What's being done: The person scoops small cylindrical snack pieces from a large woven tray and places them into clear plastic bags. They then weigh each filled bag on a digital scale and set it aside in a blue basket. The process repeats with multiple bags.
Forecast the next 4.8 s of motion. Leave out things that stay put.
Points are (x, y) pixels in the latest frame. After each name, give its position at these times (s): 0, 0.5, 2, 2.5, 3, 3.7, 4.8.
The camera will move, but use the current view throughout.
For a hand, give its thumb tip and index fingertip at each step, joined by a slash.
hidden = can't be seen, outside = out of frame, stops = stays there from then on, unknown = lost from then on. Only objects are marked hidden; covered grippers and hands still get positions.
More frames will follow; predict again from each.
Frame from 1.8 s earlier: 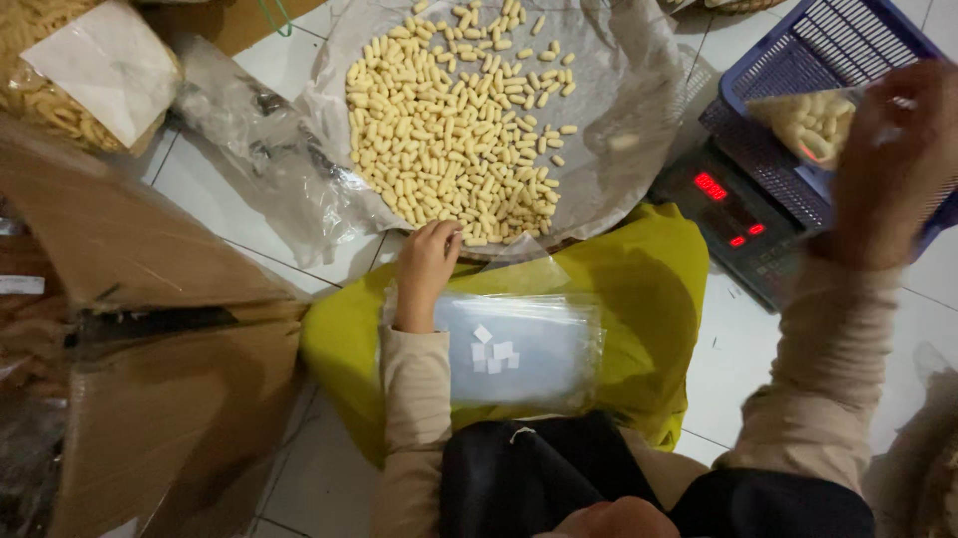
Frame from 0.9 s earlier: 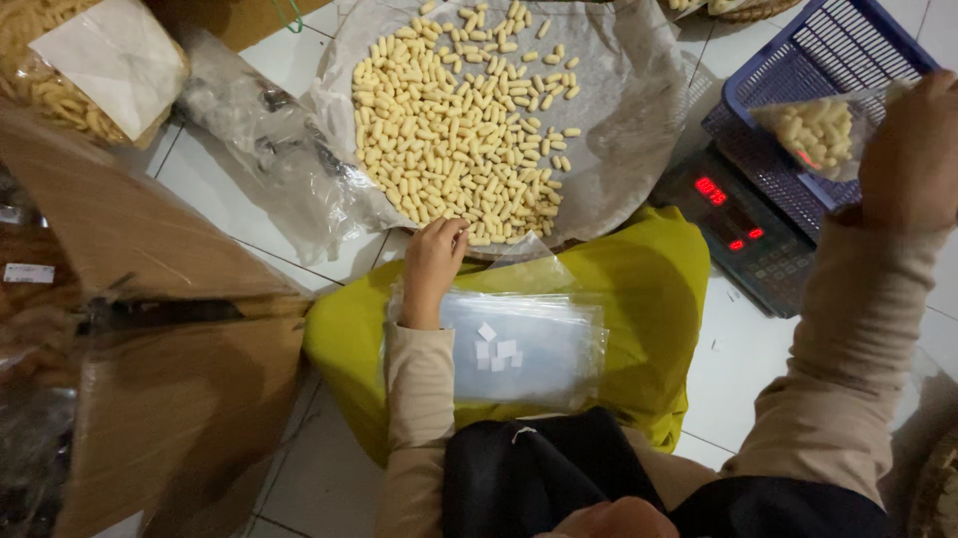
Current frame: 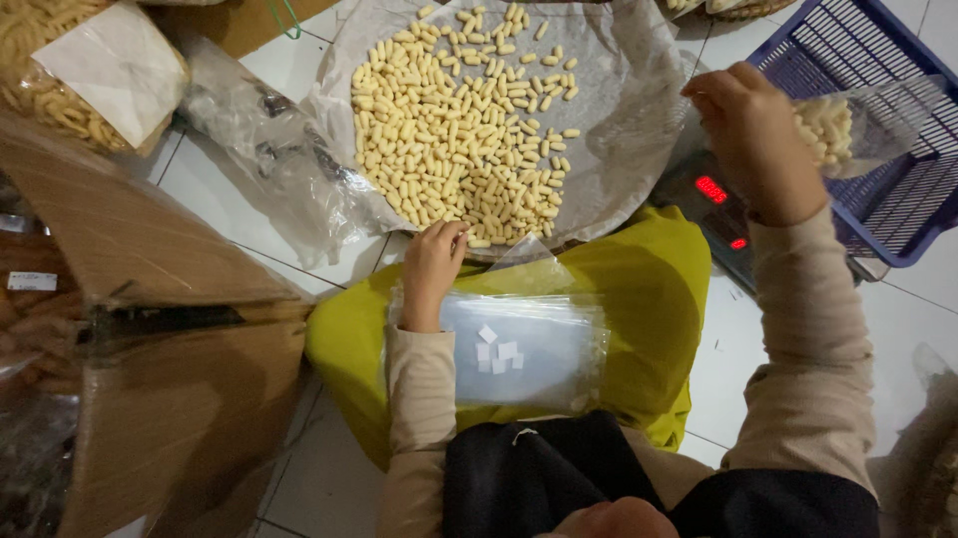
clear plastic snack bag: (524, 273) (524, 273) hidden hidden hidden (464, 254) (524, 225)
left hand: (466, 235)/(464, 228) (467, 236)/(464, 230) (463, 233)/(459, 222) (463, 234)/(457, 222) (466, 235)/(461, 228) (460, 237)/(471, 232) (476, 187)/(476, 163)
right hand: (697, 101)/(690, 97) (733, 124)/(763, 80) unknown

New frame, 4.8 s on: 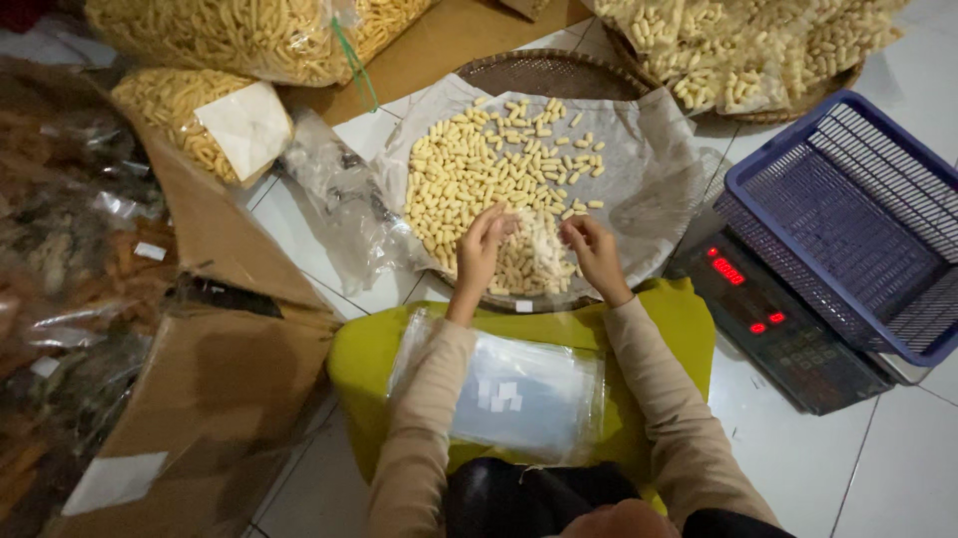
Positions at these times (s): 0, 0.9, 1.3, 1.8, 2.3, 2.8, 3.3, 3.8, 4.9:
clear plastic snack bag: (534, 254) (524, 252) (532, 257) (531, 257) (524, 245) (529, 248) (535, 256) (468, 189) (368, 142)
left hand: (500, 222)/(504, 202) (496, 227)/(508, 229) (529, 245)/(535, 233) (528, 249)/(534, 235) (505, 238)/(517, 219) (533, 256)/(541, 253) (573, 294)/(576, 296) (516, 207)/(513, 209) (335, 157)/(337, 145)
right hand: (563, 228)/(557, 227) (546, 234)/(545, 235) (537, 243)/(537, 255) (533, 249)/(534, 254) (514, 284)/(516, 273) (509, 280)/(511, 262) (511, 267)/(508, 235) (519, 255)/(511, 225) (567, 115)/(584, 96)

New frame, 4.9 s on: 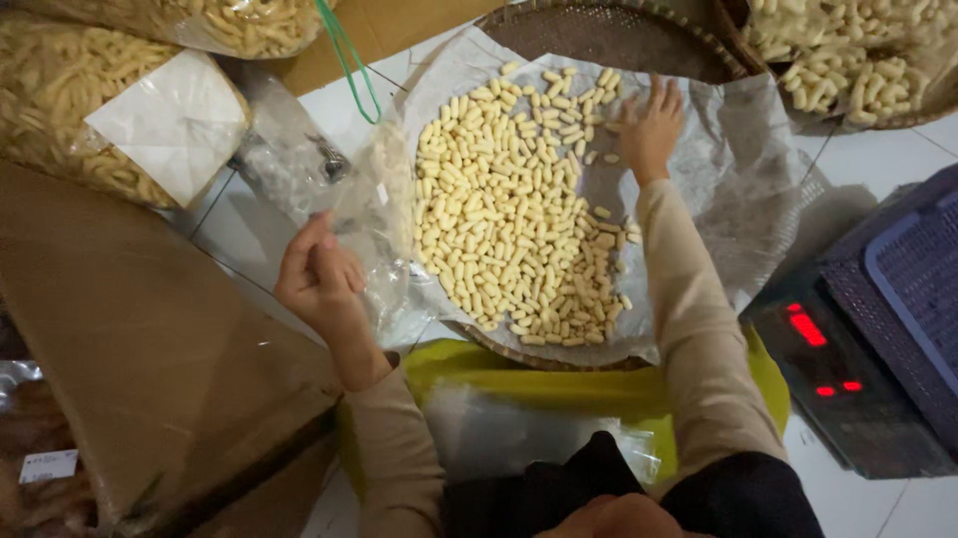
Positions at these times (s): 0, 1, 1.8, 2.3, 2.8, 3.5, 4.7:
clear plastic snack bag: (374, 209) (366, 204) (360, 209) (436, 235) (568, 250) (569, 264) (566, 266)
left hand: (326, 237)/(328, 218) (319, 242)/(318, 221) (315, 243)/(317, 223) (418, 229)/(401, 192) (561, 243)/(564, 218) (551, 245)/(553, 220) (551, 267)/(548, 225)
right hand: (620, 103)/(646, 78) (478, 180)/(482, 169) (547, 167)/(543, 143) (510, 254)/(493, 210) (580, 246)/(587, 220) (588, 265)/(606, 226) (612, 231)/(639, 189)

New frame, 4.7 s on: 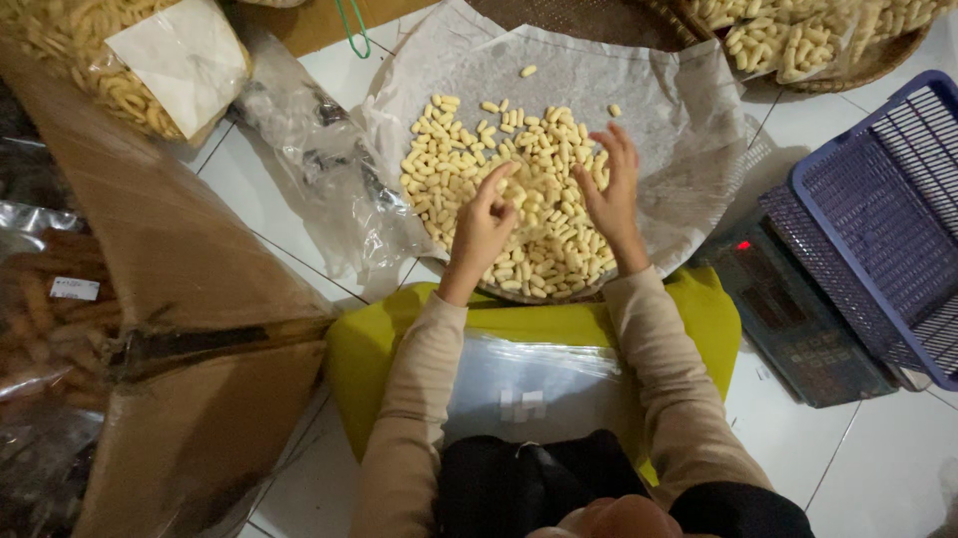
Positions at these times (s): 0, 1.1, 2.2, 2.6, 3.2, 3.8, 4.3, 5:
clear plastic snack bag: (527, 202) (507, 187) (471, 183) (489, 181) (498, 178) (512, 154) (535, 197) (531, 172)
left hand: (514, 204)/(510, 163) (527, 226)/(504, 164) (479, 203)/(486, 171) (504, 220)/(495, 161) (495, 207)/(483, 184) (494, 209)/(489, 200) (551, 237)/(549, 225) (511, 194)/(505, 187)
right hand: (568, 175)/(590, 139) (532, 191)/(537, 173) (521, 221)/(522, 193) (511, 205)/(518, 179) (560, 227)/(573, 188) (543, 212)/(547, 181) (574, 177)/(594, 141) (547, 207)/(556, 176)

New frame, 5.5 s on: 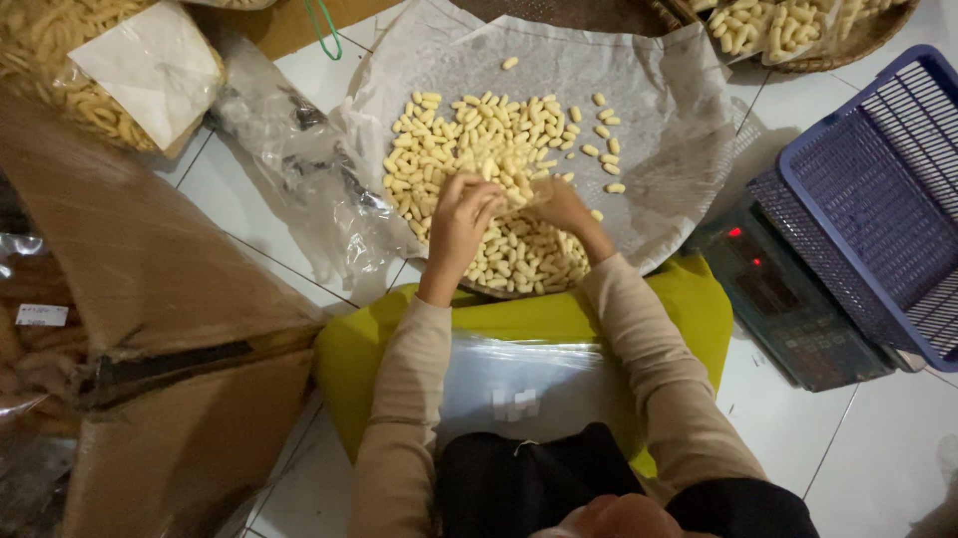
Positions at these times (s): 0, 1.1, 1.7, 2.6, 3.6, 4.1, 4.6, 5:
clear plastic snack bag: (503, 172) (501, 169) (518, 177) (515, 182) (532, 196) (557, 224) (932, 219) (897, 230)
left hand: (501, 202)/(497, 192) (467, 194)/(464, 186) (512, 207)/(504, 199) (508, 212)/(500, 202) (537, 239)/(533, 226) (545, 254)/(546, 238) (483, 227)/(475, 199) (470, 234)/(461, 205)
right hand: (524, 208)/(527, 196) (510, 244)/(513, 221) (550, 175)/(555, 165) (517, 237)/(523, 212) (570, 213)/(566, 175) (586, 200)/(586, 200) outside outside

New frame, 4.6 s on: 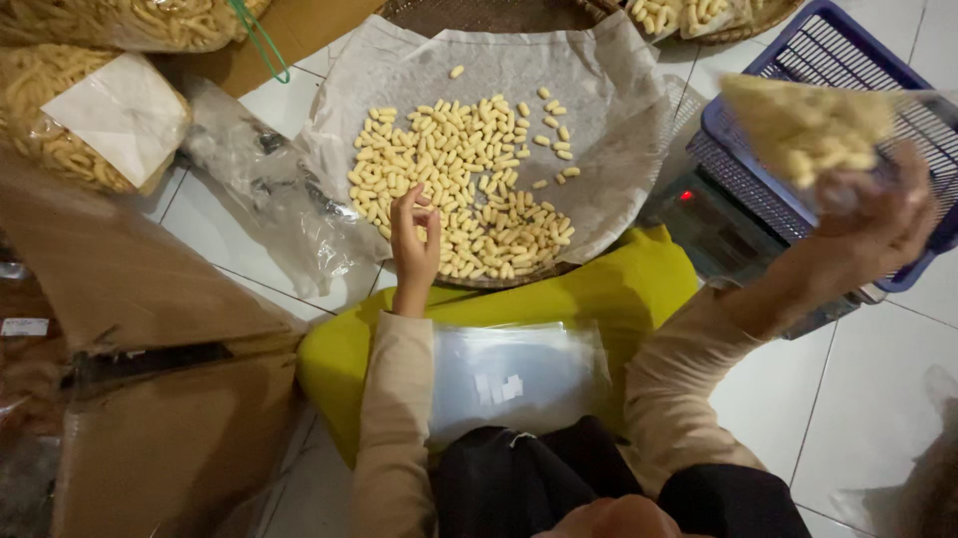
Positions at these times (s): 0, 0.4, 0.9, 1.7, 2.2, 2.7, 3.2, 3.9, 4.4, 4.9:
clear plastic snack bag: (816, 131) (812, 156) stops
left hand: (434, 214)/(421, 187) (425, 222)/(412, 197) (401, 233)/(385, 212) (396, 232)/(384, 213) (396, 232)/(386, 212) (400, 238)/(387, 218) (409, 243)/(396, 227) (411, 243)/(400, 230) (412, 245)/(401, 230) (418, 245)/(408, 230)
right hand: (926, 173)/(911, 149) (871, 181)/(870, 167) (677, 174)/(683, 169) (495, 264)/(489, 239) (494, 256)/(488, 238) (595, 205)/(596, 177) (586, 223)/(585, 204) (579, 225)/(579, 207) (578, 224)/(579, 206) (851, 230)/(883, 203)

